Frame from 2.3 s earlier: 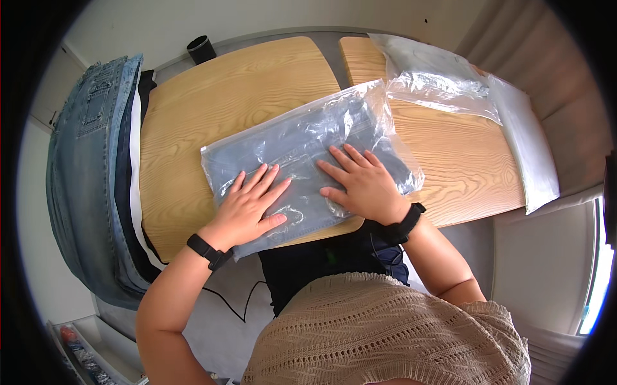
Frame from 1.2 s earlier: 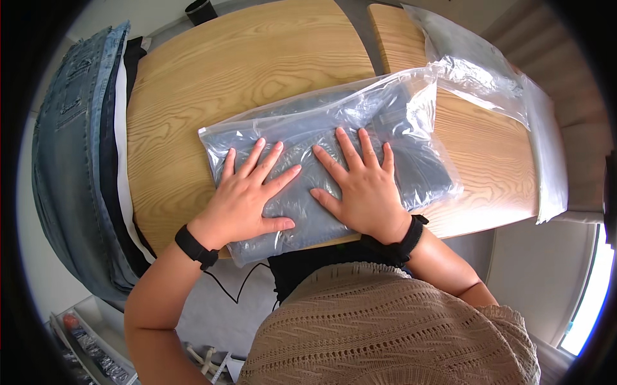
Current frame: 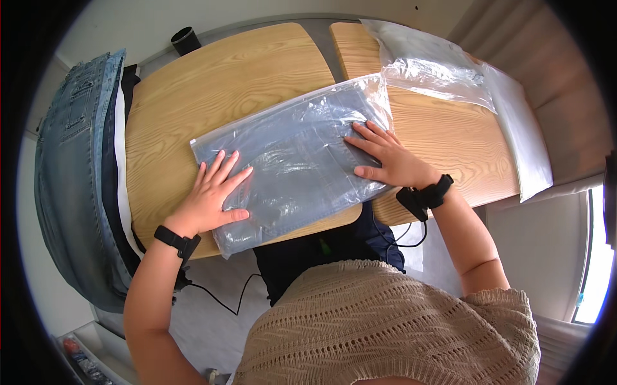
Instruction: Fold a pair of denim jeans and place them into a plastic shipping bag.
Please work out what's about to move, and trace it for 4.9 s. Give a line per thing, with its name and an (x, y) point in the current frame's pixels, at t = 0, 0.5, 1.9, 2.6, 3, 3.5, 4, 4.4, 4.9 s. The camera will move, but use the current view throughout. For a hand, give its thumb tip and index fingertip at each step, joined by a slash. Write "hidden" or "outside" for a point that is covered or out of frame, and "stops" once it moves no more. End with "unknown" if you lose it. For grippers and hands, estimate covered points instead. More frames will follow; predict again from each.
folded blue jeans in a clear plastic bag: (297, 162) (300, 157) (263, 100) (264, 153) (283, 161) (291, 162) (319, 185) (446, 63) (429, 53)
left hand: (249, 217)/(248, 171) (248, 247)/(236, 216) (183, 155)/(178, 140) (110, 179)/(121, 162) (194, 204)/(196, 204) (200, 221)/(207, 216) (156, 223)/(165, 216) (311, 19)/(312, 22) (385, 49)/(379, 48)
right hand: (357, 173)/(350, 139) (392, 192)/(390, 160) (353, 98)/(354, 91) (423, 105)/(399, 96) (386, 154)/(384, 149) (386, 161)/(378, 162) (429, 149)/(406, 148) (520, 83)/(508, 78) (474, 77)/(474, 74)

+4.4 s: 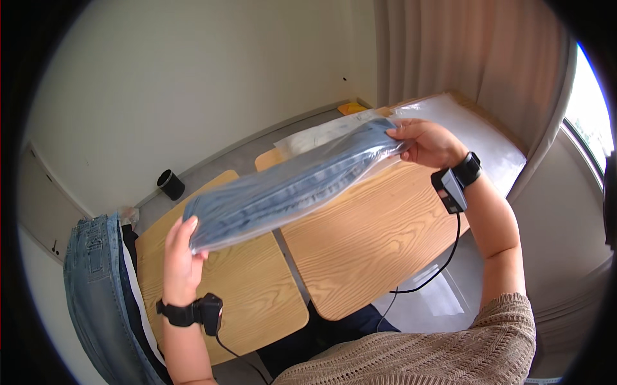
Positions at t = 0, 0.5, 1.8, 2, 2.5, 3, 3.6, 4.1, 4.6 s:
folded blue jeans in a clear plastic bag: (294, 185) (338, 141) (333, 136) stops
faded grey-blue cargo jeans: (94, 303) (94, 303) (94, 303) (94, 303) (107, 351) (99, 341) (107, 295) (232, 346) (224, 343)
left hand: (192, 218)/(197, 213) (296, 165)/(294, 164) (137, 354)/(128, 351) (143, 370)/(133, 369) (137, 366)/(134, 369) (114, 368)/(118, 374) (151, 277)/(150, 262) (224, 281)/(217, 256) (156, 338)/(151, 341)
right hand: (391, 128)/(380, 132) (391, 130)/(392, 126) (400, 240)/(395, 232) (374, 253)/(369, 246) (343, 274)/(338, 269) (333, 283)/(330, 281) (287, 337)/(273, 306) (289, 313)/(286, 304) (295, 315)/(290, 305)

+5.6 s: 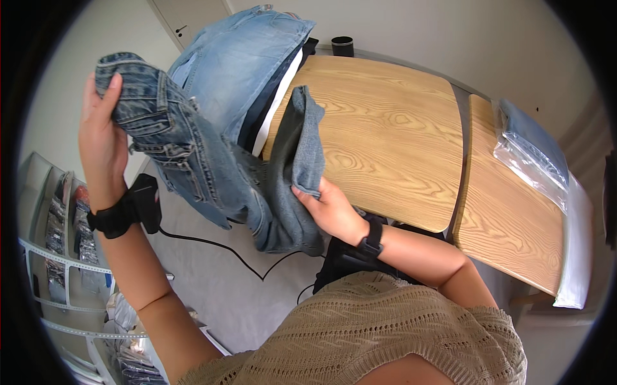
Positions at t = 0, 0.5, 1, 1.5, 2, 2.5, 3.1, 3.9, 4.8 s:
faded grey-blue cargo jeans: (236, 183) (199, 215) (233, 257) (245, 210) (243, 177) (263, 186) (270, 199) (242, 188) (180, 203)
left hand: (112, 77)/(116, 64) (68, 147)/(74, 112) (61, 304)/(45, 252) (114, 176)/(112, 166) (184, 153)/(179, 147) (238, 151)/(232, 133) (236, 173)/(239, 151) (164, 115)/(155, 117) unknown
right hand: (296, 193)/(291, 179) (287, 194)/(289, 188) (282, 171)/(271, 162) (318, 102)/(305, 98) (282, 113)/(271, 114) (253, 143)/(242, 147) (265, 170)/(260, 167) (289, 198)/(290, 177) (287, 230)/(288, 212)

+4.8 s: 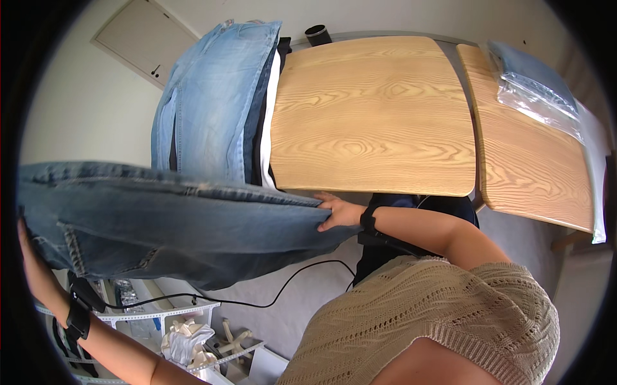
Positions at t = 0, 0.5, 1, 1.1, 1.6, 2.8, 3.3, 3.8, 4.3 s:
faded grey-blue cargo jeans: (207, 231) (251, 219) (449, 114) (441, 113) (396, 178) (493, 141) (495, 152) (484, 154) (469, 162)
right hand: (319, 230)/(316, 212) (406, 238)/(402, 219) unknown

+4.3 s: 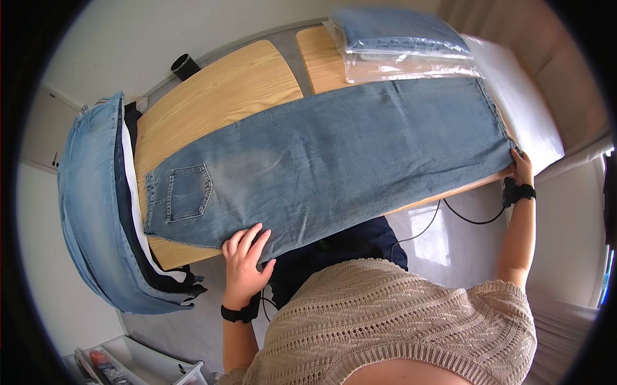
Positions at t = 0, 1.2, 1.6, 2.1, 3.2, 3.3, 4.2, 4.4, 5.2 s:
faded grey-blue cargo jeans: (328, 162) (280, 178) (285, 176) (286, 162) (265, 176) (265, 175) (314, 157) (330, 153) (369, 147)
left hand: (263, 261)/(266, 234) (221, 252)/(216, 226) (226, 249)/(226, 230) (217, 217)/(211, 223) (174, 253)/(172, 240) (172, 249)/(171, 238) (252, 209)/(245, 188) (250, 210)/(241, 186) (223, 210)/(217, 187)
right hand: (510, 145)/(510, 149) (340, 215)/(323, 200) (379, 205)/(362, 192) (367, 154)/(371, 151) (350, 156)/(362, 159) (349, 156)/(361, 159) (354, 159)/(366, 159) (393, 168)/(397, 159) (501, 166)/(497, 153)

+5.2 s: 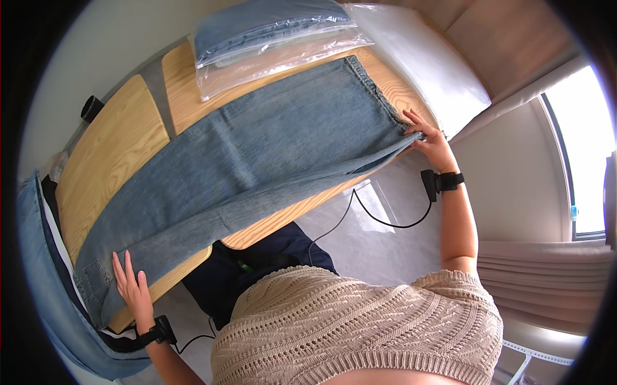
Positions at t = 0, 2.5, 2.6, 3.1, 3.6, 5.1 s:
faded grey-blue cargo jeans: (236, 173) (194, 198) (195, 203) (184, 210) (182, 217) (227, 177)
left hand: (136, 272)/(124, 252) (126, 259)/(122, 256) (128, 261)/(124, 261) (121, 281)/(114, 280) (118, 274)/(117, 283) (172, 255)/(156, 233)
right hand: (413, 143)/(405, 129) (416, 109)/(418, 112) (419, 107)/(420, 112) (419, 106)/(414, 109) (424, 110)/(424, 112) (439, 85)/(448, 84)

